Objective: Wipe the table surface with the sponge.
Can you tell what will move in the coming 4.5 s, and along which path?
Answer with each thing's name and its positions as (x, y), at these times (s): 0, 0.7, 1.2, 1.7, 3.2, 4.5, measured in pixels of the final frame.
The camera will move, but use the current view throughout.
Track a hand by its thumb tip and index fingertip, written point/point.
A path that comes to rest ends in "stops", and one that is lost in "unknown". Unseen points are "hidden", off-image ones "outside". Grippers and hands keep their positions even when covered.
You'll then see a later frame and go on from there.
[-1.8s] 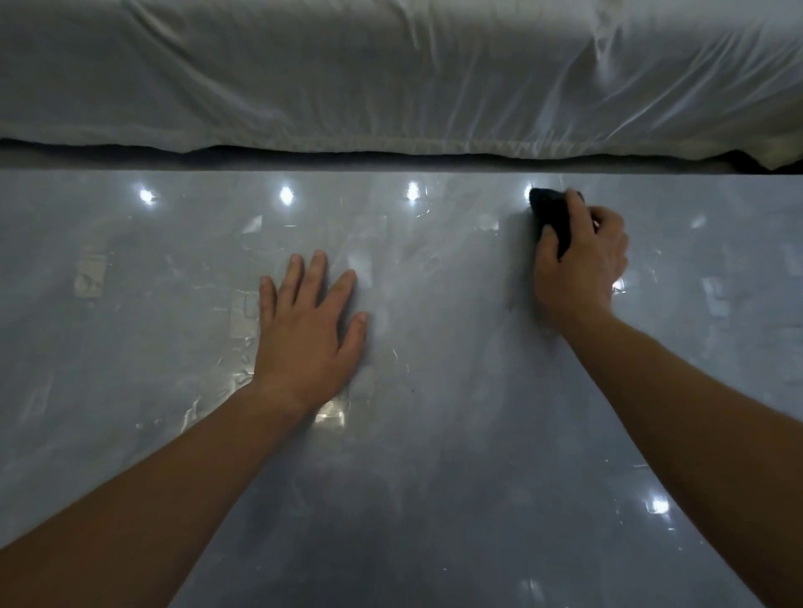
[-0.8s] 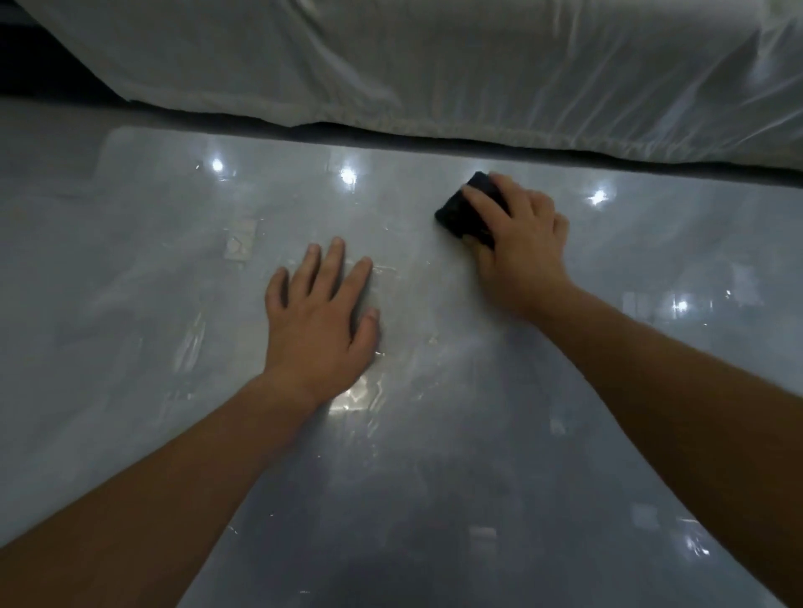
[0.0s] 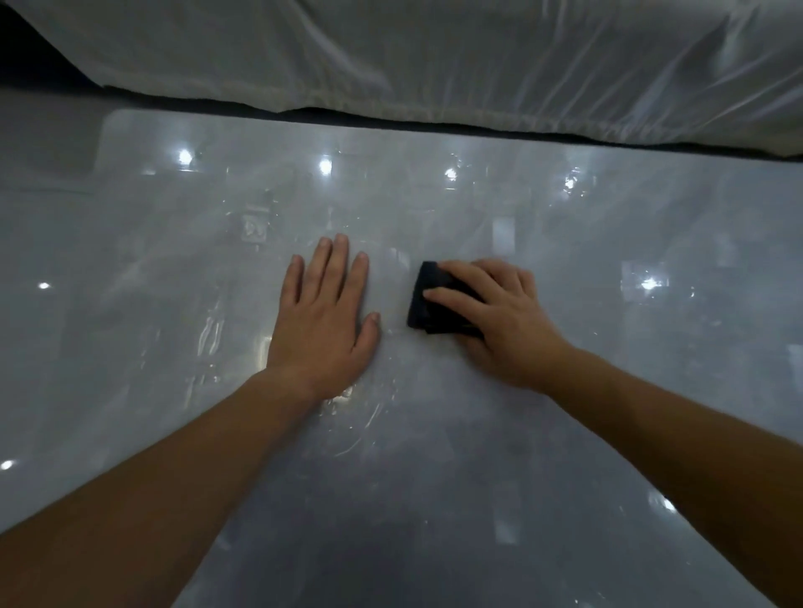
dark gray cleaning sponge: (444, 298) (542, 304) (575, 369) (601, 422) (397, 390) (250, 527)
left hand: (372, 310)/(356, 252) (371, 423)/(361, 367) (366, 474)/(351, 421) (372, 487)/(351, 426) (240, 544)/(235, 479) outside/(177, 556)
right hand: (457, 328)/(431, 289) (537, 337)/(536, 284) (573, 405)/(568, 353) (592, 459)/(594, 406) (387, 411)/(392, 363) (257, 562)/(243, 509)

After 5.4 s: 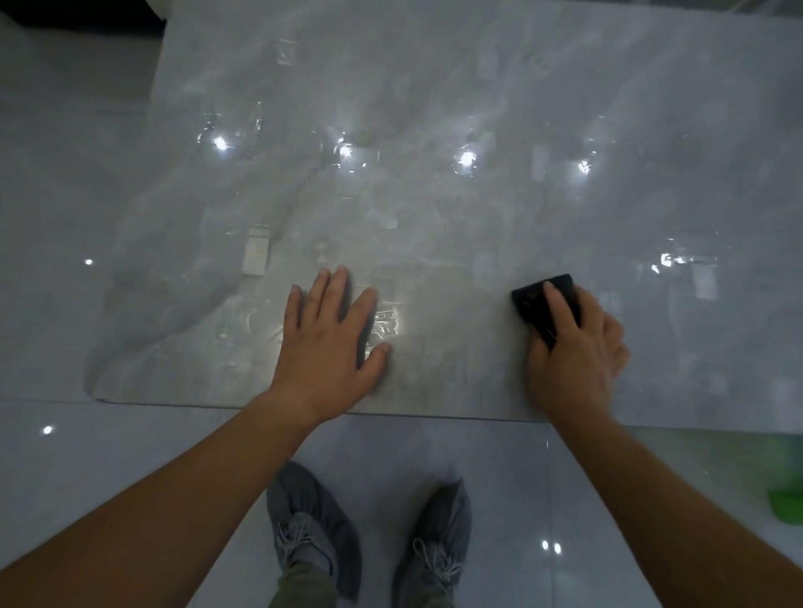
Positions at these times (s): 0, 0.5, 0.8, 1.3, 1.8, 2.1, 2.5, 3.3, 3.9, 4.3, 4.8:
dark gray cleaning sponge: (548, 308) (546, 350) (379, 337) (276, 306) (254, 237) (232, 211) (302, 65) (353, 5) outside outside (203, 4)
left hand: (384, 343)/(369, 291) (422, 357)/(402, 304) (301, 311)/(295, 273) (182, 273)/(196, 249) (154, 269)/(168, 235) (159, 218)/(164, 182) (208, 122)/(195, 79) (223, 81)/(215, 51) (213, 81)/(211, 49) (208, 81)/(208, 52) (200, 97)/(197, 81)
right hand: (535, 338)/(547, 288) (534, 389)/(544, 334) (387, 375)/(368, 322) (288, 333)/(263, 288) (259, 263)/(248, 217) (240, 238)/(226, 195) (298, 91)/(296, 48) (352, 26)/outside (253, 7)/outside (237, 16)/outside (219, 26)/outside

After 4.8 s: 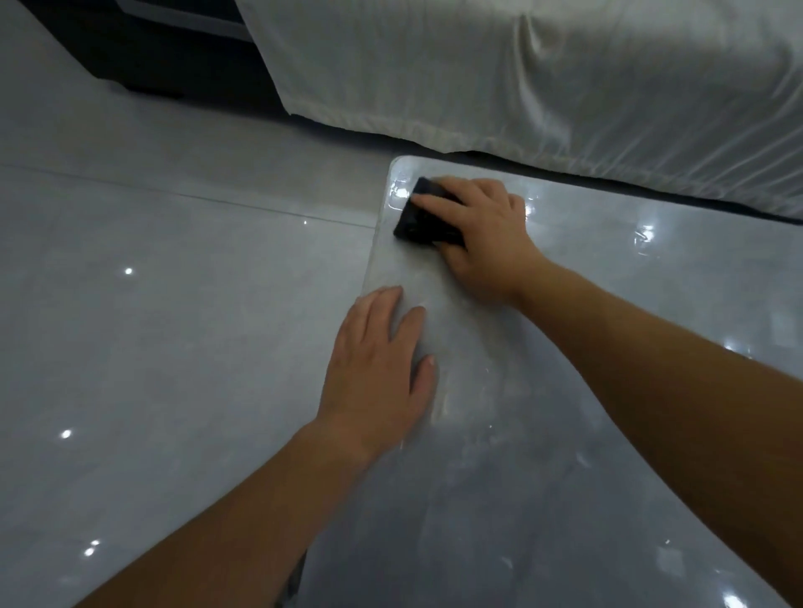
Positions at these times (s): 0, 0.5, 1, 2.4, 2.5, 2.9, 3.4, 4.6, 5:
dark gray cleaning sponge: (429, 213) (518, 237) (418, 261) (458, 485) (502, 493) (517, 537) outside (385, 522) outside
left hand: (427, 355)/(412, 314) (416, 424)/(403, 375) (421, 517)/(403, 448) outside/(391, 550) outside/(397, 550) outside/(397, 550) outside/(395, 588) outside outside
right hand: (443, 242)/(417, 198) (520, 268)/(510, 215) (425, 288)/(407, 237) (474, 526)/(440, 468) (522, 531)/(488, 472) (534, 588)/(503, 514) outside/(512, 589) (401, 559)/(368, 499) outside/(444, 595)

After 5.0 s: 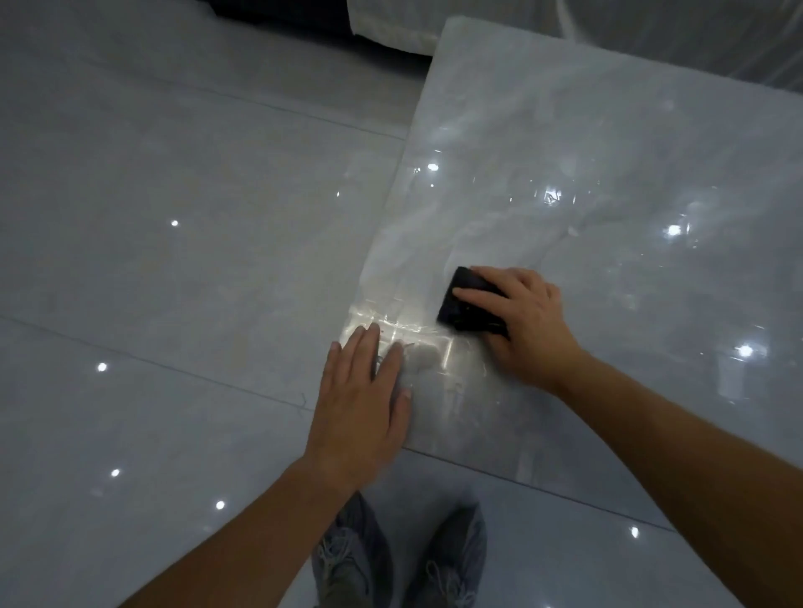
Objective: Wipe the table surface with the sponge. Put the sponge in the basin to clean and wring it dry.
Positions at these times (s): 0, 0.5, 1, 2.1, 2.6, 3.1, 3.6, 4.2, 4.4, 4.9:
dark gray cleaning sponge: (473, 302) (535, 326) (464, 351) (542, 406) (747, 461) outside outside outside outside outside
left hand: (402, 386)/(395, 348) (419, 399)/(418, 358) (365, 407)/(363, 363) (383, 427)/(389, 395) (509, 463)/(501, 413) outside unknown
right hand: (484, 327)/(460, 290) (537, 365)/(527, 312) (462, 383)/(462, 332) (535, 436)/(540, 389) (755, 452)/(759, 428) outside unknown

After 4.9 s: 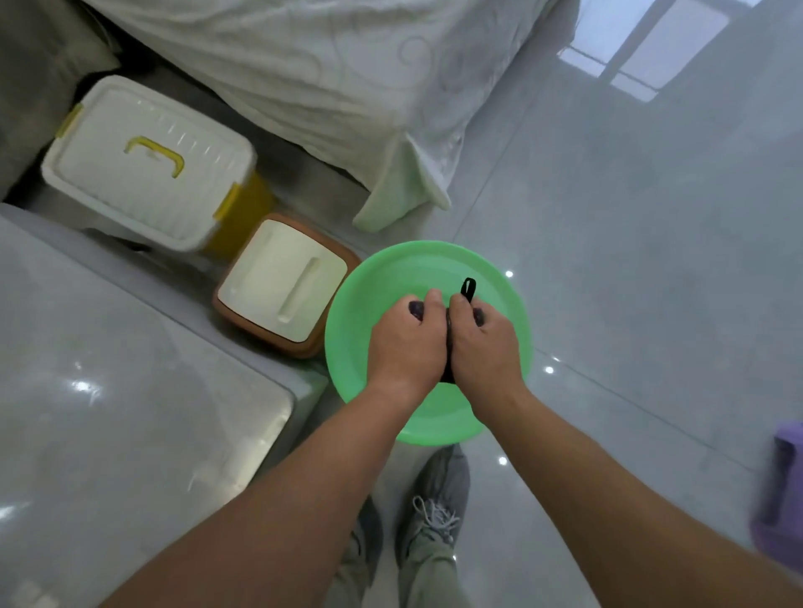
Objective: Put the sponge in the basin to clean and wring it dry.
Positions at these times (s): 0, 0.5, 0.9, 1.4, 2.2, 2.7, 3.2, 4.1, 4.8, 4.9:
dark gray cleaning sponge: (448, 341) (425, 346) (436, 349) (439, 345) (430, 343) (435, 344) (422, 348) (415, 337) (142, 347) (56, 391)
left hand: (434, 287)/(435, 329) (408, 302)/(412, 335) (433, 322)/(429, 326) (443, 307)/(421, 331) (418, 315)/(427, 339) (444, 310)/(413, 337) (412, 323)/(411, 352) (406, 299)/(404, 319) (70, 279)/(151, 306) outside/(39, 338)
right hand: (455, 297)/(453, 334) (430, 310)/(433, 336) (432, 329)/(422, 337) (431, 315)/(412, 332) (436, 306)/(440, 336) (426, 318)/(413, 340) (432, 310)/(437, 344) (428, 310)/(421, 325) (98, 346)/(157, 295) outside/(71, 283)

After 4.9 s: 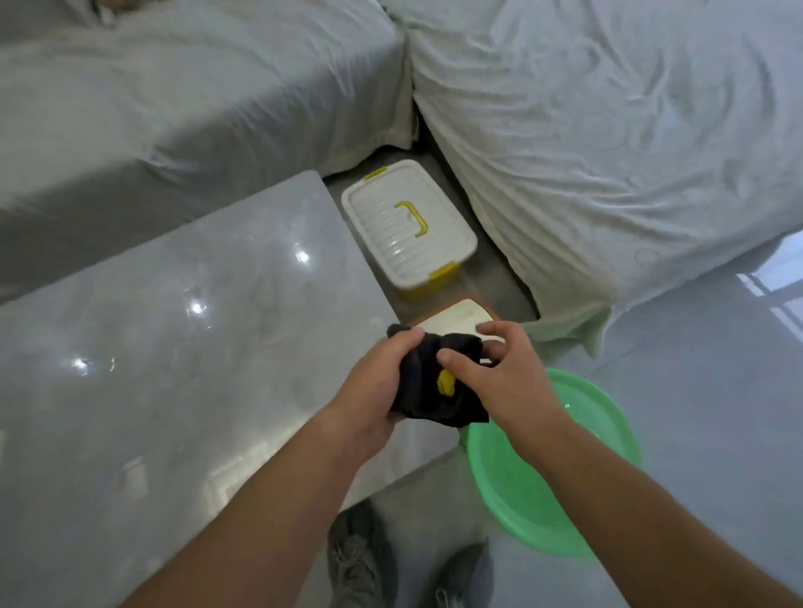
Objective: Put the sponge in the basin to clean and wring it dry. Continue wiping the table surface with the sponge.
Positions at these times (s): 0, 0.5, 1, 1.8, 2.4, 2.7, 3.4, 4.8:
dark gray cleaning sponge: (440, 379) (252, 342) (233, 254) (271, 224) (280, 190) (232, 223) (193, 225) (292, 244)
left hand: (424, 332)/(433, 345) (228, 307)/(238, 314) (198, 232)/(206, 233) (229, 262)/(215, 244) (206, 280)/(189, 269) (198, 278)/(184, 265) (177, 322)/(166, 312) (203, 350)/(190, 333)
right hand: (440, 352)/(468, 331) (253, 318)/(273, 324) (246, 234)/(244, 235) (270, 242)/(264, 220) (264, 203)/(273, 176) (236, 239)/(229, 217) (186, 245)/(187, 217) (279, 262)/(287, 234)

